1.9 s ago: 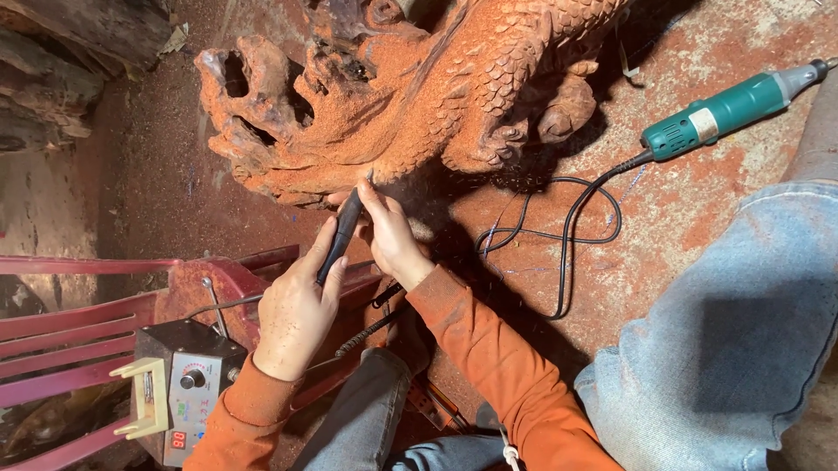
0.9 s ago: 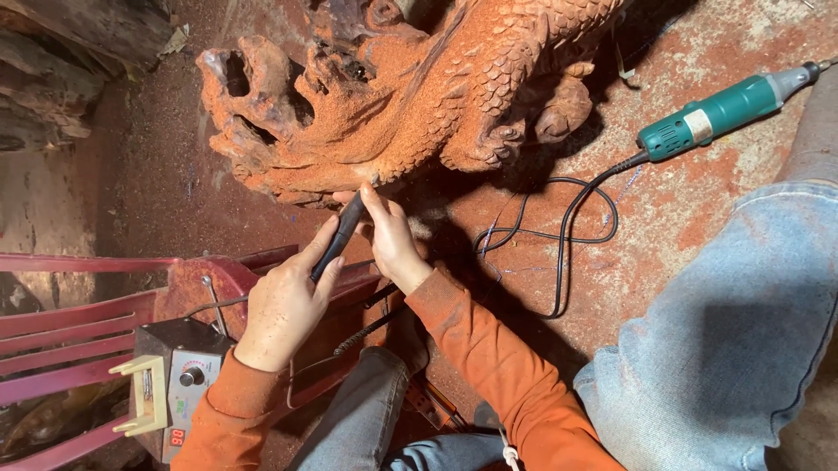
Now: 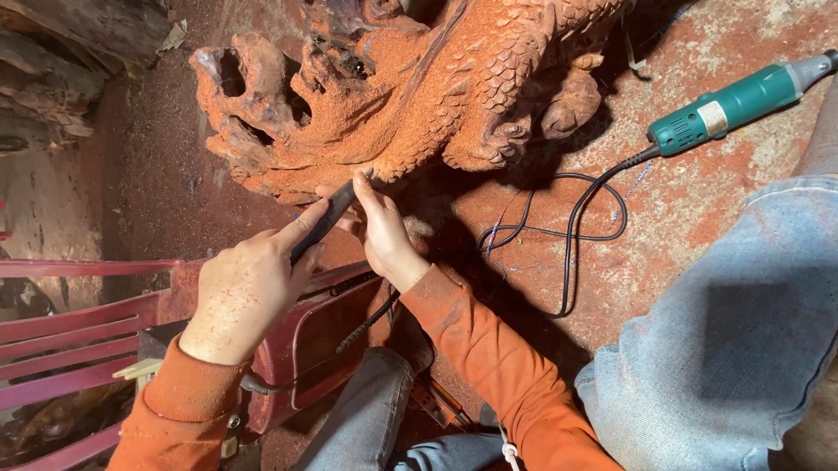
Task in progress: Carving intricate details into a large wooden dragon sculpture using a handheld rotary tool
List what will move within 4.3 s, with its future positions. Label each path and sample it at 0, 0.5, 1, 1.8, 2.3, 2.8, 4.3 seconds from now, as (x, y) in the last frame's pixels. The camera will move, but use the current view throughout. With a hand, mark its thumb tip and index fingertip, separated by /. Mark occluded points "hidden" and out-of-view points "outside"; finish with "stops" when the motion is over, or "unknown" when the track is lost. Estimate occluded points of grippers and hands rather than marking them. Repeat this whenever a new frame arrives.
black pen-style rotary carving tool: (323, 221) (322, 219) (331, 229) (342, 234) (348, 241) (350, 240) (347, 234)
left hand: (310, 256)/(317, 203) (310, 250)/(316, 199) (325, 266)/(323, 215) (342, 269)/(334, 219) (344, 274)/(341, 231) (348, 269)/(341, 232) (343, 261)/(341, 225)
right hand: (360, 178)/(335, 190) (361, 176)/(335, 188) (354, 181)/(332, 187) (358, 187)/(337, 187) (367, 194)/(346, 193) (359, 200)/(352, 205) (367, 197)/(356, 202)

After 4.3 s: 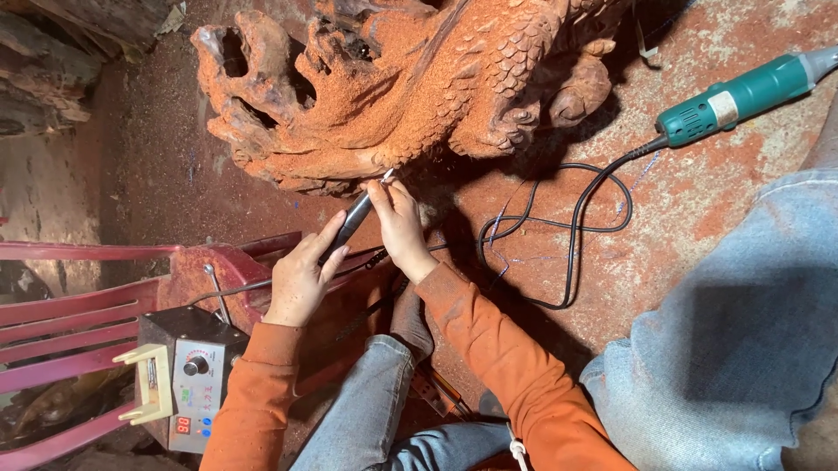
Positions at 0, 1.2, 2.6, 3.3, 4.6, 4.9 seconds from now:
black pen-style rotary carving tool: (350, 222) (363, 230) (365, 231) (355, 226) (344, 220) (342, 224)
left hand: (346, 250)/(344, 214) (364, 263)/(353, 223) (368, 261)/(356, 221) (354, 258)/(350, 217) (339, 247)/(335, 209) (338, 250)/(333, 211)

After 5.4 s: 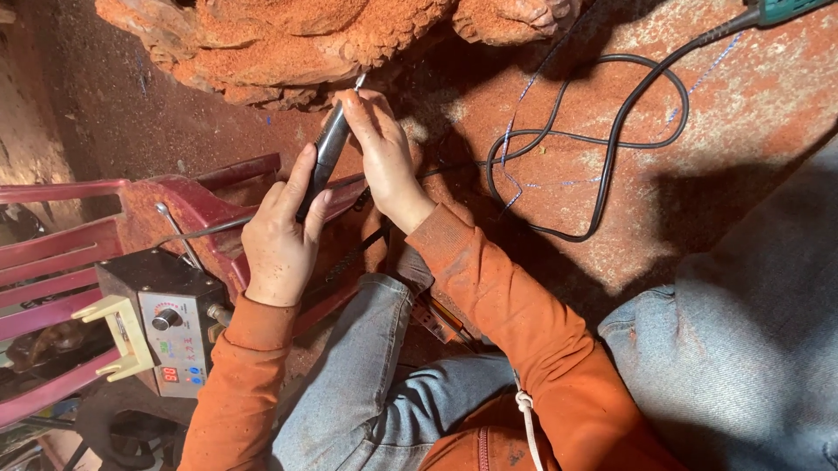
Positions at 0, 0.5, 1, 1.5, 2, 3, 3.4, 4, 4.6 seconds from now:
left hand: (327, 196)/(308, 148) (323, 198)/(306, 149) (337, 210)/(310, 162) (339, 206)/(313, 157) (334, 207)/(311, 158) (336, 207)/(311, 157) (318, 211)/(297, 155) (321, 214)/(297, 159) (329, 216)/(304, 164)
right hand: (354, 105)/(336, 101) (349, 104)/(332, 114) (339, 105)/(327, 124) (344, 100)/(327, 113) (344, 105)/(330, 121) (342, 102)/(329, 114) (334, 100)/(323, 113) (331, 101)/(322, 107) (336, 107)/(327, 97)

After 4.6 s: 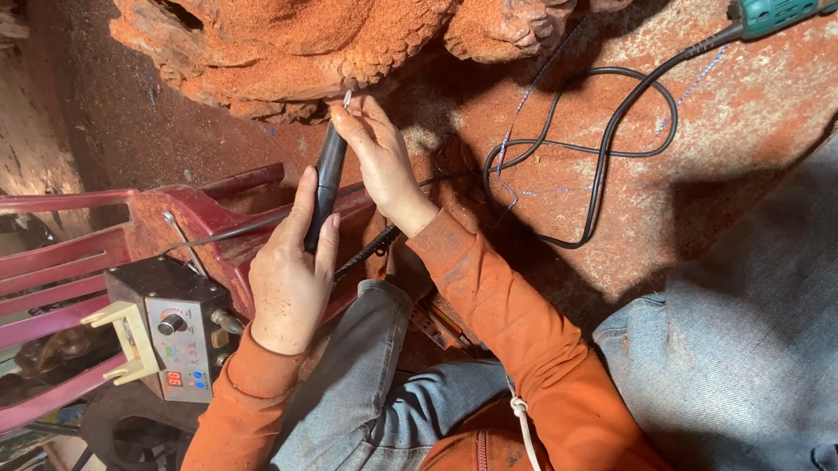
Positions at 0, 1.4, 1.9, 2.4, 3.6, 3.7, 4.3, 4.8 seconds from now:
black pen-style rotary carving tool: (327, 179) (314, 169) (309, 156) (317, 171) (325, 177) (325, 180) (299, 177) (281, 170)
left hand: (332, 221)/(307, 170) (313, 207)/(302, 160) (303, 190)/(298, 145) (317, 210)/(303, 164) (328, 214)/(310, 168) (329, 216)/(312, 168) (298, 215)/(285, 159) (279, 213)/(259, 154)
right hand: (339, 114)/(330, 104) (339, 115)/(322, 121) (344, 109)/(325, 110) (340, 121)/(325, 116) (338, 119)/(322, 118) (335, 118)/(322, 117) (309, 105)/(300, 135) (293, 92)/(283, 123)

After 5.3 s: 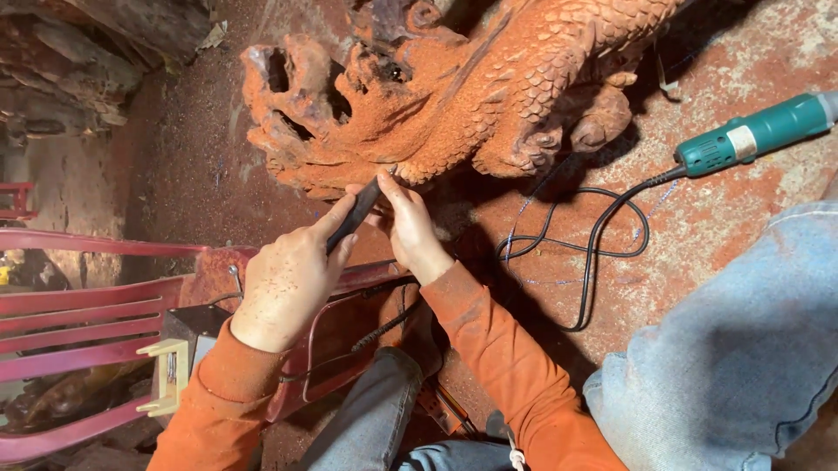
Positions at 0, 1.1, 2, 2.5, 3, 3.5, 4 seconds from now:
black pen-style rotary carving tool: (355, 213) (362, 221) (364, 228) stops
left hand: (348, 240)/(348, 200) (362, 247)/(355, 206) (361, 253)/(356, 213) (365, 258)/(358, 217) stops
right hand: (378, 174)/(365, 186) (384, 181)/(365, 185) (386, 184)/(366, 187) (386, 184)/(367, 185) (385, 193)/(370, 198) stops

